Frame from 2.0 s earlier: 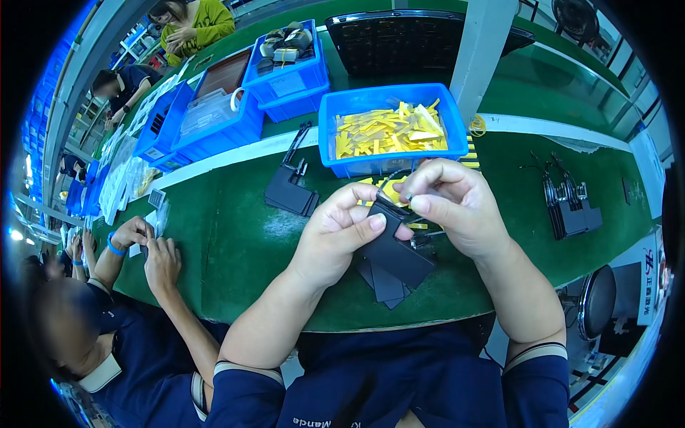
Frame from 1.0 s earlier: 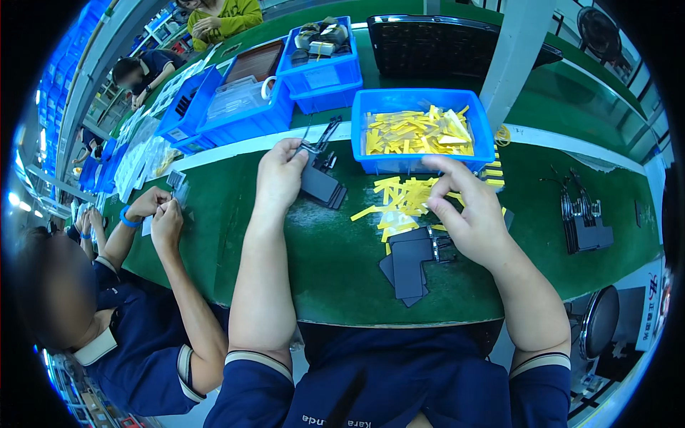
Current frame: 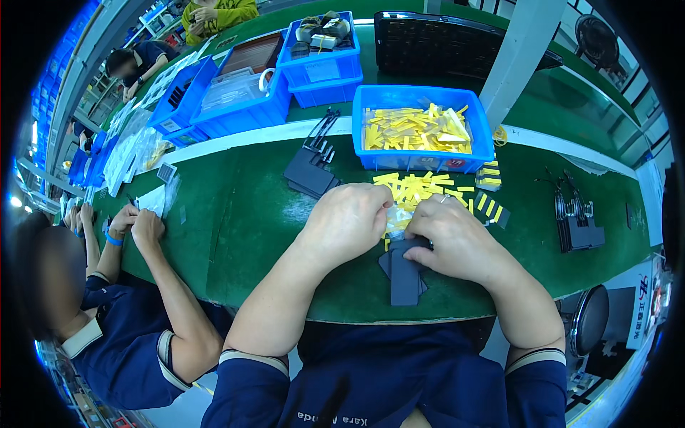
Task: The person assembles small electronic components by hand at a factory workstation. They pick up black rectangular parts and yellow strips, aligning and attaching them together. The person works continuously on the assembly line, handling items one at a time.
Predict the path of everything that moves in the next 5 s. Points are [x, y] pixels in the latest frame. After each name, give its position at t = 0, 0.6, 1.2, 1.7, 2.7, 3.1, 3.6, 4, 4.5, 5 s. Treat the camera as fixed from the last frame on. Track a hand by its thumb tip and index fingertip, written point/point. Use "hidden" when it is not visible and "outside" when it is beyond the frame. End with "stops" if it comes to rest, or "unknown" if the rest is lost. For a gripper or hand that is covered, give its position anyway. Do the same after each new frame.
black L-shaped part with cable: [307, 173] [307, 173] [307, 173] [307, 173] [307, 173] [307, 173] [307, 173] [318, 175] [404, 209] [409, 219]
clear plastic backing film: [398, 219] [398, 219] [407, 219] [407, 217] [410, 145] [410, 104] hidden hidden hidden hidden
left hand: [380, 211]/[381, 205] [391, 218]/[405, 199] [386, 213]/[391, 205] [386, 221]/[386, 210] [406, 116]/[409, 97] [386, 103]/[387, 93] [348, 130]/[339, 103] [327, 187]/[287, 148] [407, 200]/[402, 182] [418, 204]/[410, 189]
right hand: [413, 253]/[416, 239] [411, 262]/[409, 240] [434, 219]/[437, 205] [434, 217]/[437, 203] [435, 221]/[427, 218] [428, 227]/[427, 225] [473, 139]/[474, 128] [456, 168]/[458, 151] [440, 186]/[438, 173] [435, 192]/[434, 180]

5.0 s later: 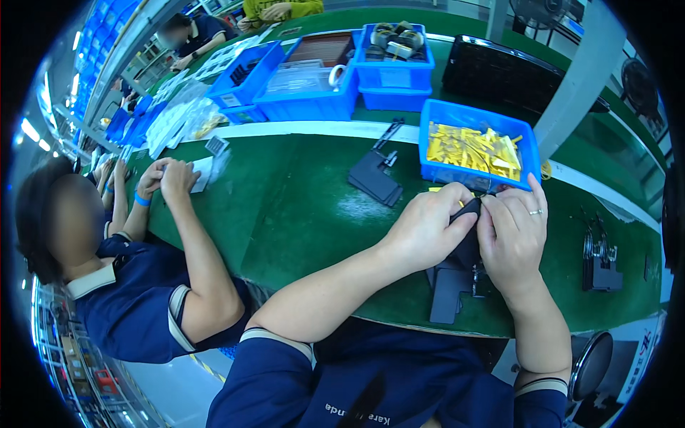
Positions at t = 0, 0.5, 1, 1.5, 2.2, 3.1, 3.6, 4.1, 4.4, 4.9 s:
black L-shaped part with cable: [467, 230] [465, 237] [471, 242] [477, 246] [480, 225] [476, 248] [469, 220] [477, 223] [476, 226] [481, 230]
left hand: [469, 219]/[463, 204] [462, 226]/[461, 210] [467, 229]/[468, 216] [468, 234]/[468, 221] [466, 208]/[464, 199] [474, 233]/[474, 225] [456, 211]/[461, 186] [461, 218]/[463, 202] [460, 215]/[461, 207] [463, 215]/[466, 209]
right hand: [487, 210]/[489, 199] [479, 215]/[477, 210] [486, 223]/[484, 215] [488, 230]/[491, 223] [479, 223]/[485, 215] [474, 237]/[483, 233] [477, 221]/[481, 202] [478, 213]/[481, 207] [472, 214]/[472, 206] [473, 210]/[474, 204]

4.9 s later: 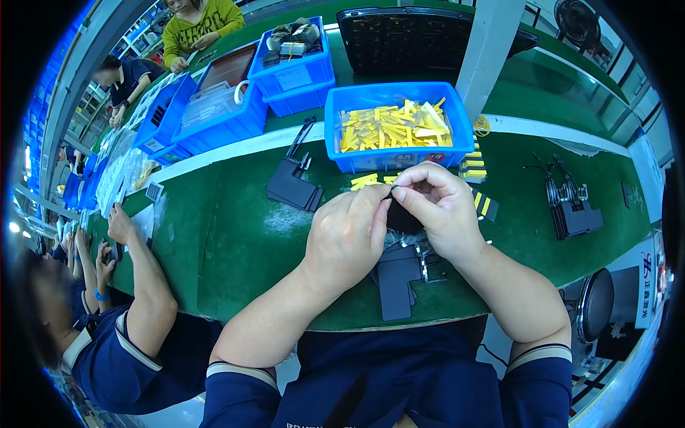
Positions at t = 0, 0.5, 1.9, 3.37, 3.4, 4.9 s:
black L-shaped part with cable: [400, 215] [398, 214] [398, 206] [390, 206] [390, 205] [379, 215]
left hand: [387, 201]/[387, 194] [381, 203]/[381, 195] [382, 202]/[379, 190] [373, 196]/[371, 187] [373, 195]/[371, 186] [361, 196]/[362, 192]
right hand: [398, 192]/[397, 186] [394, 193]/[393, 189] [395, 188]/[393, 181] [396, 189]/[396, 184] [397, 189]/[396, 184] [404, 205]/[401, 193]

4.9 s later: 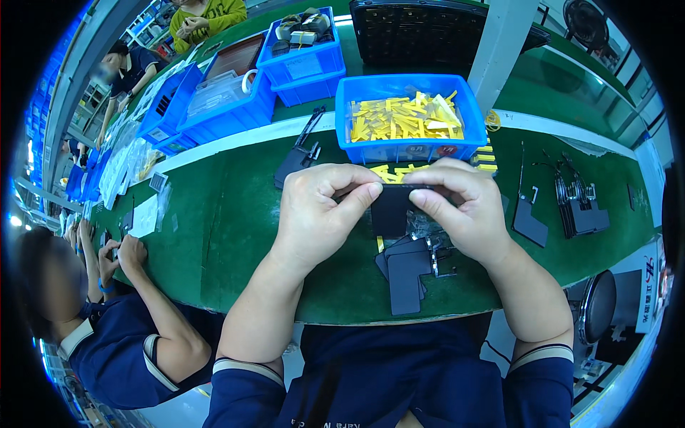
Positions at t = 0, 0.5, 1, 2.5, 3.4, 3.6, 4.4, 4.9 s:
black L-shaped part with cable: [393, 207] [381, 210] [233, 174] stops
black L-shaped part with cable: [291, 168] [291, 168] [291, 168] [404, 217] [403, 222] [400, 222] [408, 228] [402, 208]
left hand: [373, 186]/[373, 183] [367, 188]/[366, 190] [217, 166]/[214, 169] [404, 207]/[398, 193] [396, 216]/[397, 201] [392, 215]/[395, 200] [393, 217]/[397, 205] [384, 188]/[387, 184]
right hand: [417, 197]/[414, 184] [407, 197]/[403, 181] [407, 212]/[402, 194] [422, 193]/[421, 175] [415, 194]/[412, 190] [421, 201]/[416, 190] [422, 207]/[424, 199] [410, 200]/[410, 185]

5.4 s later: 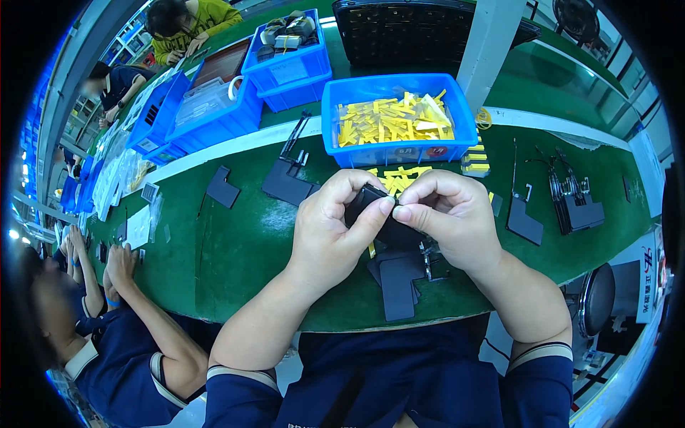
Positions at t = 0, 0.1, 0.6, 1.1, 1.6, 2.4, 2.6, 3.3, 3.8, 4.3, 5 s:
black L-shaped part with cable: [385, 223] [386, 225] [386, 238] [386, 246] [392, 209] stops
left hand: [386, 203]/[378, 189] [387, 205]/[376, 189] [389, 212]/[386, 200] [394, 222]/[392, 213] [383, 208]/[386, 166] [389, 212]/[385, 195] [377, 202]/[374, 192] [383, 199]/[375, 192] [377, 200]/[371, 192] [379, 205]/[372, 197] [377, 205]/[379, 199]
right hand: [398, 216]/[403, 209] [397, 218]/[404, 211] [395, 225]/[408, 214] [396, 227]/[405, 215] [397, 204]/[394, 192] [398, 192]/[396, 185] [398, 189]/[396, 183] [393, 192]/[388, 187] [393, 196]/[389, 190] [393, 201]/[390, 194] [395, 196]/[395, 189]

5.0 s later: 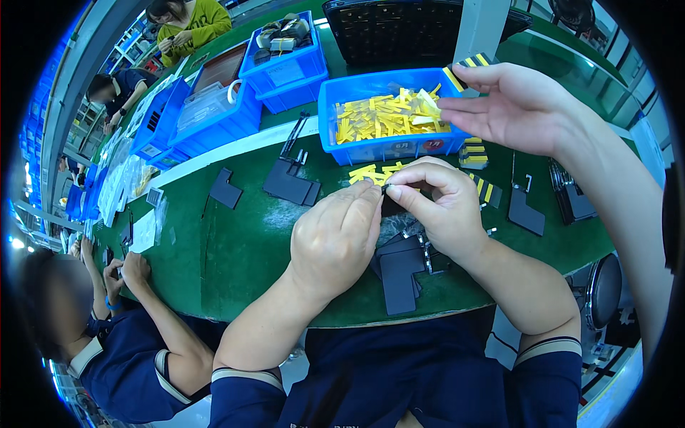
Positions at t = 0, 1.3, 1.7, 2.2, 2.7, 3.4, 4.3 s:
black L-shaped part with cable: [391, 205] [386, 203] [386, 203] [387, 205] [382, 205] [369, 196] [452, 245]
left hand: [375, 200]/[376, 194] [370, 195]/[369, 193] [372, 198]/[372, 198] [374, 200]/[372, 194] [376, 200]/[370, 192] [359, 195]/[355, 187] [456, 223]/[456, 207]
right hand: [393, 190]/[392, 184] [390, 191]/[389, 182] [390, 191]/[388, 183] [389, 194]/[390, 186] [388, 199]/[388, 190] [381, 192]/[381, 184] [461, 231]/[469, 231]

